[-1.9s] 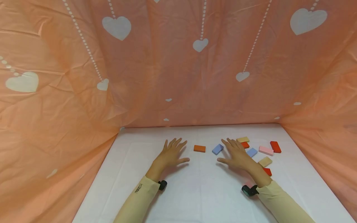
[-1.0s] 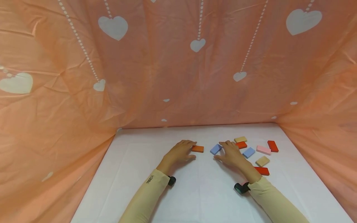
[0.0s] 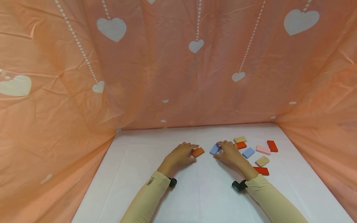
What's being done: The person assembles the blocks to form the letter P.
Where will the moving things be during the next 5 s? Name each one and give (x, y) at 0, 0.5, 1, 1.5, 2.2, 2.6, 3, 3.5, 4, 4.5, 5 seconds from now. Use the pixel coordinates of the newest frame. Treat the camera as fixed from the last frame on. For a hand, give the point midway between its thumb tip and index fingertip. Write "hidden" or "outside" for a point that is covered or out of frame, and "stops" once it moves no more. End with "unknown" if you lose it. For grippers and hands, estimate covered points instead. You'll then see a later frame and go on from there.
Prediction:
orange rectangular block: (198, 152) (199, 154) (200, 155) (198, 157) (195, 159) (196, 163) (197, 167) (197, 171) stops
light blue rectangular block: (215, 149) (215, 150) (215, 149) (213, 152) (209, 165) (206, 173) (205, 182) (203, 188) stops
left hand: (195, 154) (197, 155) (197, 155) (195, 158) (192, 161) (193, 165) (194, 169) (194, 173) stops
right hand: (213, 151) (213, 151) (213, 151) (213, 153) (209, 165) (206, 175) (204, 183) (202, 189) stops

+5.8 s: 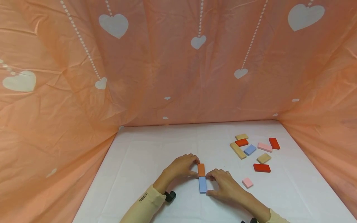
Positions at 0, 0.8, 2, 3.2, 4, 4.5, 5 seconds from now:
light blue rectangular block: (250, 150) (250, 150) (250, 150) (250, 148) (224, 148) (211, 153) (203, 156)
left hand: (196, 171) (197, 171) (201, 177) stops
right hand: (204, 186) (208, 178) (246, 148) (249, 150) (223, 150) (210, 154) (202, 157)

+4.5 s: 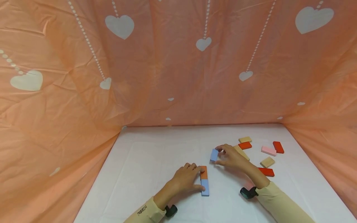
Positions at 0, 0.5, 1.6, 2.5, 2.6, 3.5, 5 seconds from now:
light blue rectangular block: (214, 155) (206, 158) (202, 160) stops
left hand: (202, 181) (202, 180) (203, 180) (202, 173) stops
right hand: (213, 157) (205, 159) (202, 160) (207, 158) (209, 158) (235, 160) (258, 171)

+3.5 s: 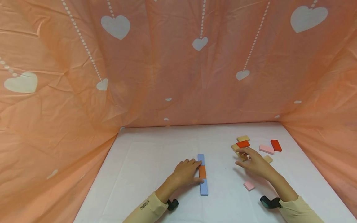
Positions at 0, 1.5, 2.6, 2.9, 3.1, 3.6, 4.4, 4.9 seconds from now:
red block with cut corner: hidden (263, 170) (259, 174) (259, 174) (257, 171) (243, 161) (221, 150) (210, 147)
right hand: (233, 159) (256, 170) (257, 174) (256, 174) (254, 172) (240, 163) (218, 152) (208, 148)

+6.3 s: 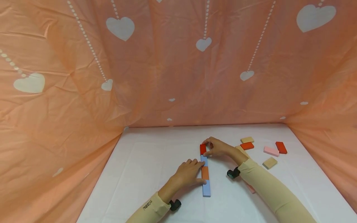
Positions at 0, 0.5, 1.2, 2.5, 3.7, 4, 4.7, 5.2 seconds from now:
long natural wood block: (242, 151) (242, 151) (242, 151) (242, 151) (237, 155) (235, 157) (227, 155) (219, 145)
right hand: (201, 151) (201, 150) (202, 149) (236, 152) (235, 156) (234, 157) (226, 156) (218, 146)

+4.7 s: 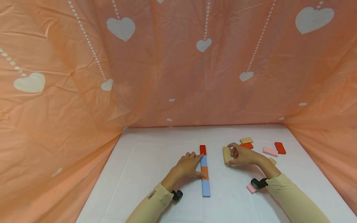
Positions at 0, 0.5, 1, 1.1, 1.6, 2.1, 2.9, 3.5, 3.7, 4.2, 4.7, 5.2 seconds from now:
long natural wood block: (227, 155) (218, 146) (211, 140) (209, 139) (204, 137) stops
right hand: (226, 156) (217, 146) (209, 141) (208, 140) (202, 138) (201, 138) (200, 140) (201, 139) (201, 138) (209, 140) (223, 143) (237, 141)

